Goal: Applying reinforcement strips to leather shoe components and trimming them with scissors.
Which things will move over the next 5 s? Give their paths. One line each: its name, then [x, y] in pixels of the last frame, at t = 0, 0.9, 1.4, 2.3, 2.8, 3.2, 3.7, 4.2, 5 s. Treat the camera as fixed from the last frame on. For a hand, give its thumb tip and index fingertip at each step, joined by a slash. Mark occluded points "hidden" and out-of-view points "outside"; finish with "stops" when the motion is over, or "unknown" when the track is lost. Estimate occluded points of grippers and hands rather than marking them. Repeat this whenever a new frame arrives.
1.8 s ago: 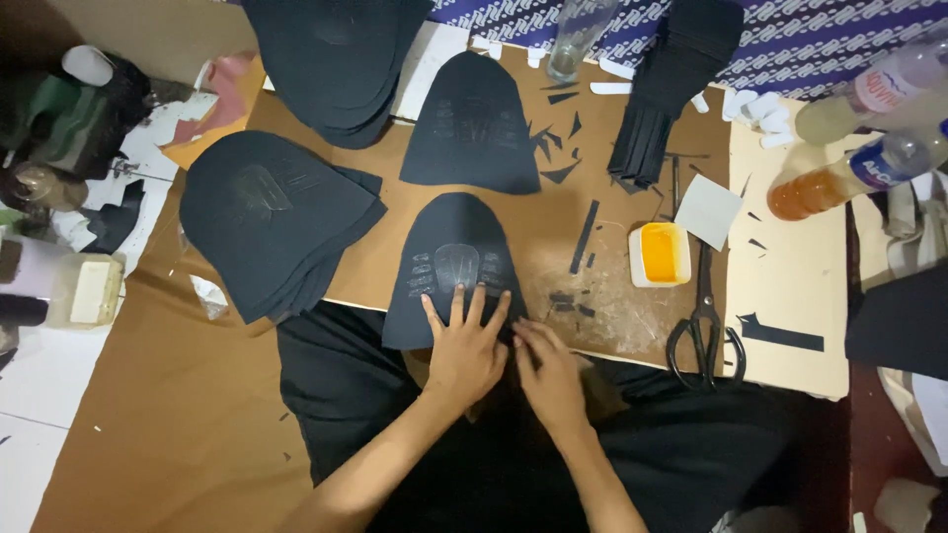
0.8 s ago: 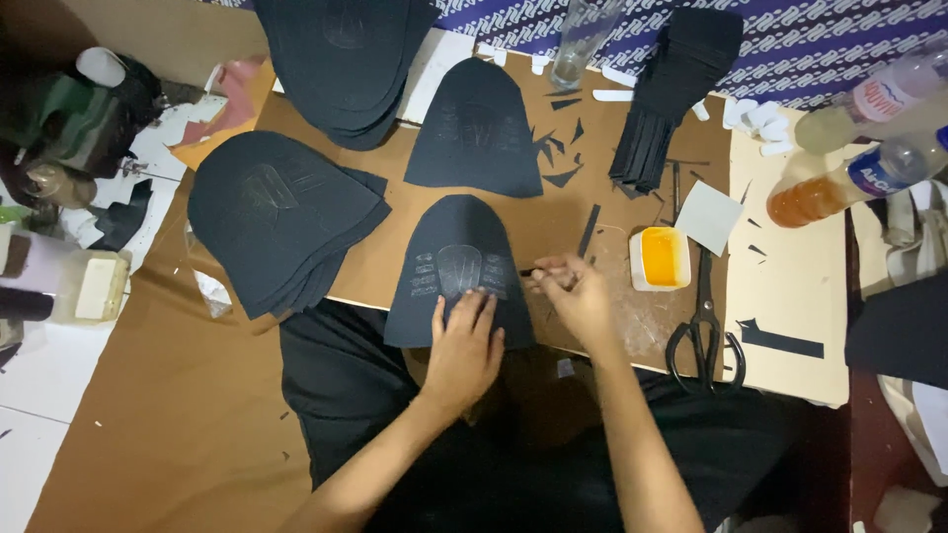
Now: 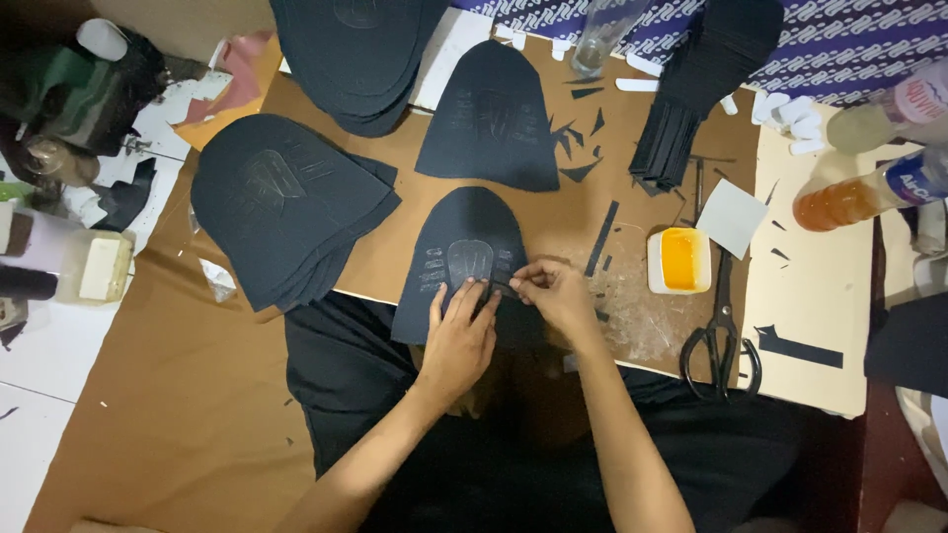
left hand: [490, 321]/[500, 293] [491, 325]/[505, 292] [490, 325]/[504, 292] [496, 331]/[507, 293] [497, 330]/[506, 294] [492, 331]/[504, 293] [496, 333]/[505, 289] [520, 323]/[522, 284] [503, 323]/[507, 292]
right hand: [516, 284]/[515, 274] [513, 284]/[515, 275] [516, 285]/[514, 274] [525, 283]/[528, 278] [515, 281]/[522, 286] [508, 274]/[529, 280] [519, 282]/[536, 283] [605, 313]/[598, 308] [605, 313]/[613, 311]

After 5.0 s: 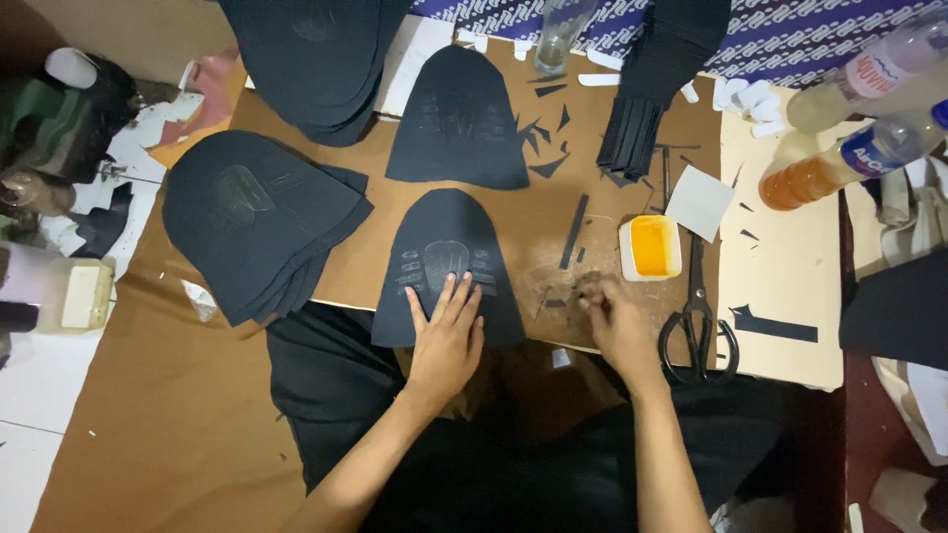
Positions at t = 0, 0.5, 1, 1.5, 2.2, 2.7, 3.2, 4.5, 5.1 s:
short black reinforcement strip: [584, 302] [527, 300] [499, 318] [480, 274] [482, 273] stops
left hand: [479, 319]/[481, 287] [519, 303]/[519, 293] [489, 315]/[488, 317] [461, 282]/[466, 272] [464, 292]/[472, 269] [474, 293]/[479, 264] [476, 293]/[475, 260] [464, 285]/[471, 257] [465, 285]/[471, 263]
right hand: [579, 301]/[586, 299] [537, 300]/[540, 293] [508, 325]/[506, 320] [490, 270]/[493, 267] [492, 268]/[493, 265] [498, 252]/[509, 258] [496, 259]/[513, 263] [558, 287]/[560, 273] [551, 294]/[555, 289]

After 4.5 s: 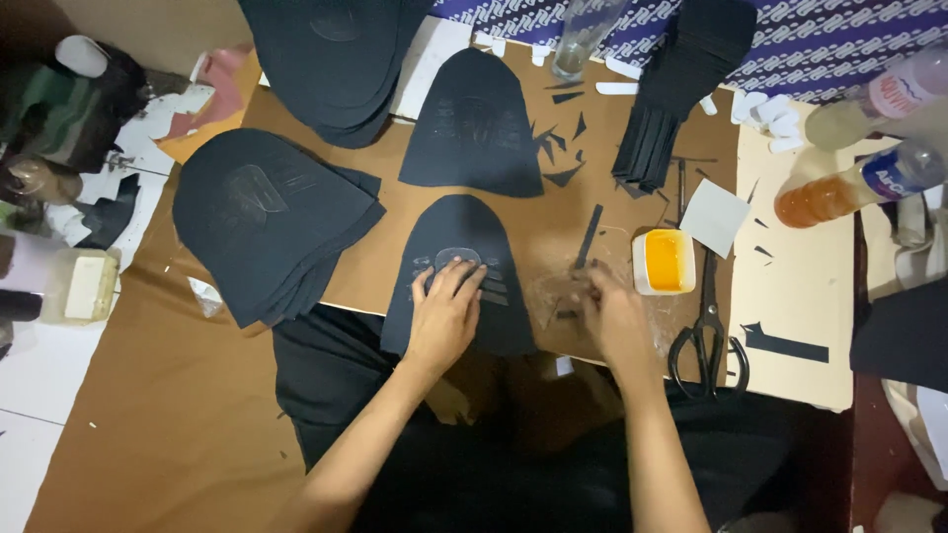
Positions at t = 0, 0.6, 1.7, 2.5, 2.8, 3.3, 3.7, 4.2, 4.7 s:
black leather shoe upper: [458, 277] [456, 278] [455, 277] [455, 277] [457, 277] [456, 281] [462, 278] [469, 287] [473, 309]
black scissors: [708, 321] [708, 321] [708, 321] [708, 321] [708, 321] [708, 321] [705, 322] [713, 335] [586, 414]
short black reinforcement strip: [566, 314] [564, 302] [489, 262] [485, 258] [486, 259] [486, 269] [583, 402] stops
left hand: [476, 295]/[484, 268] [477, 295]/[485, 273] [474, 292]/[479, 273] [474, 297]/[487, 259] [478, 302]/[490, 262] [475, 294]/[488, 266] [464, 257]/[404, 222] [465, 262]/[441, 230] [461, 286]/[458, 247]
right hand: [571, 301]/[574, 286] [565, 308]/[569, 303] [501, 266]/[501, 260] [503, 265]/[502, 256] [504, 258]/[513, 254] [509, 256]/[528, 256] [694, 357]/[734, 355] [699, 383]/[715, 387] [566, 455]/[576, 436]

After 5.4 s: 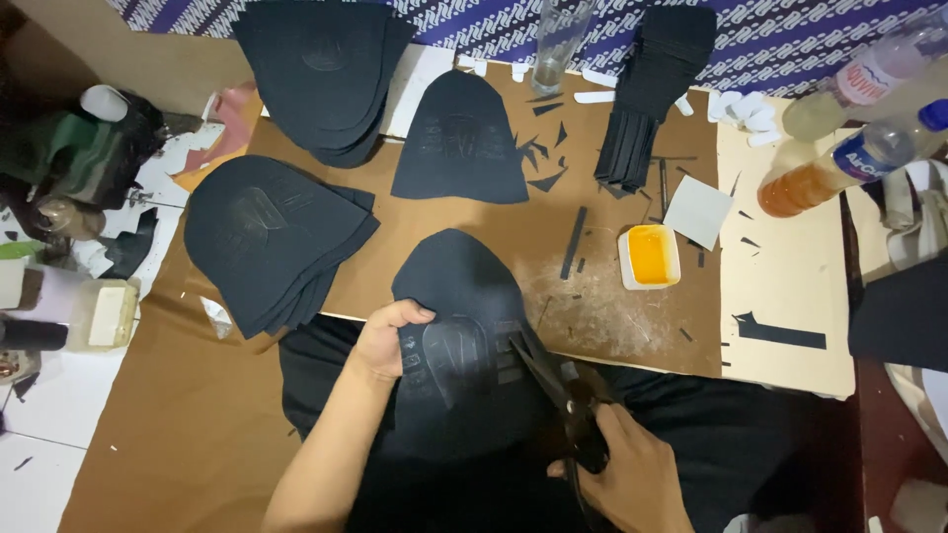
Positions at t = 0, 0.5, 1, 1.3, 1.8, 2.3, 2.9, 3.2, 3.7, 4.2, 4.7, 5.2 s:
black leather shoe upper: [462, 349] [470, 364] [476, 373] [479, 377] [479, 379] [471, 291] [463, 292] stops
black scissors: [569, 407] [568, 422] [569, 430] [572, 433] [571, 437] [645, 342] [704, 324] [699, 313] stops
left hand: [426, 311]/[434, 323] [437, 321]/[443, 333] [440, 329]/[446, 343] [444, 334]/[449, 341] [442, 334]/[455, 339] [462, 265]/[461, 245] [506, 315]/[506, 276] [501, 315]/[503, 280] [499, 327]/[495, 285] [496, 325]/[493, 285] [492, 315]/[498, 284] [474, 351]/[481, 307]
right hand: [548, 458]/[583, 430] [562, 474]/[564, 441] [562, 482]/[569, 468] [556, 488]/[563, 472] [562, 480]/[566, 481] [637, 378]/[668, 364] [695, 350]/[730, 346] [695, 342]/[721, 328] [509, 277]/[528, 284] [501, 303]/[526, 300] [499, 337]/[496, 311] [478, 327]/[514, 263]

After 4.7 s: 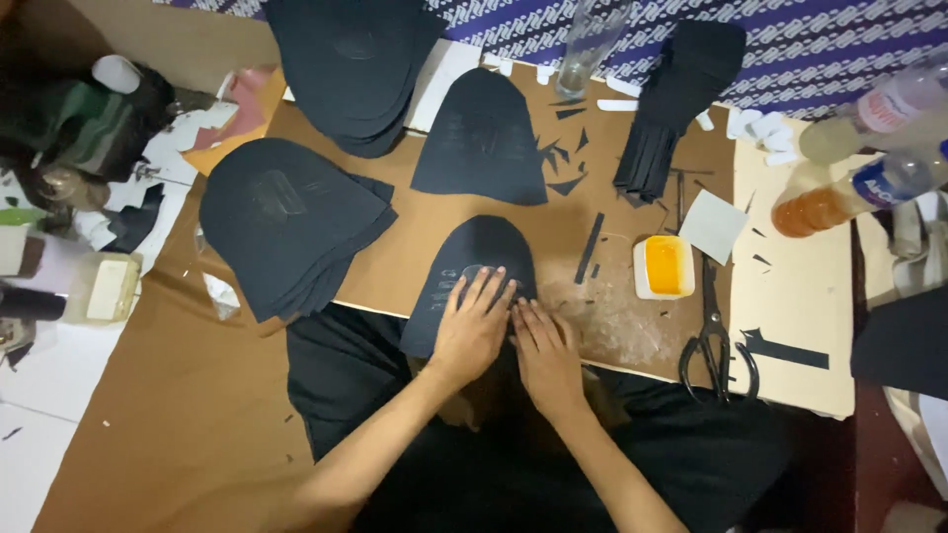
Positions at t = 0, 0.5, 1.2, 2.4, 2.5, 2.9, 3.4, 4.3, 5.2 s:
black leather shoe upper: [477, 293] [478, 296] [493, 277] [436, 233] [416, 189] [488, 263] stops
black scissors: [714, 327] [714, 327] [714, 327] [714, 327] [714, 327] [714, 327] [714, 327] [710, 332] [582, 408]
long black reinforcement strip: [590, 247] [590, 247] hidden [600, 241] [602, 237] [617, 300] [564, 342] [534, 333] [569, 315]
left hand: [506, 314]/[514, 285] [486, 350]/[497, 306] [466, 320]/[490, 273] [410, 216]/[374, 224] [404, 250]/[415, 249] [525, 294]/[548, 295] [568, 335]/[575, 342] [543, 329]/[550, 312] [569, 313]/[570, 322]
right hand: [513, 337]/[512, 311] [494, 326]/[534, 265] [552, 245]/[667, 71] [599, 262]/[607, 259] [601, 263]/[613, 245] [620, 315]/[621, 314] [568, 367]/[581, 355] [705, 360]/[730, 362] [565, 430]/[569, 447]

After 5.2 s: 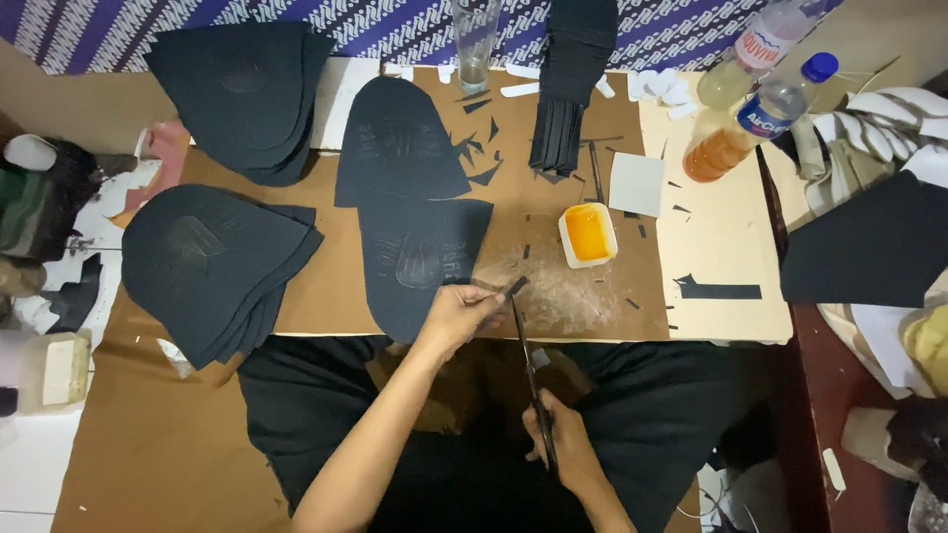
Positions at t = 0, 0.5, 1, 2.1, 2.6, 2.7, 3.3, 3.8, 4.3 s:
black scissors: [533, 385] [534, 374] [537, 369] [579, 377] [654, 294] [649, 291] [640, 284] stops
long black reinforcement strip: [502, 298] [502, 298] [506, 297] [477, 294] [490, 278] [499, 267] [502, 265] [491, 271] [491, 271]
short black strip offcut: hidden hidden hidden [523, 289] [523, 289] [523, 289] [503, 297] [484, 306] [503, 315]
left hand: [503, 296]/[506, 305] [513, 291]/[513, 302] [515, 290]/[516, 301] [471, 290]/[486, 293] [496, 280]/[489, 277] [499, 268]/[491, 273] [515, 289]/[514, 280] [479, 306]/[478, 306] [409, 287]/[363, 269]
right hand: [522, 410]/[530, 425] [522, 395]/[530, 415] [523, 391]/[526, 410] [564, 396]/[560, 391] [636, 316]/[668, 320] [633, 311]/[665, 313] [611, 305]/[632, 310] [479, 313]/[486, 303] [507, 314]/[507, 314]

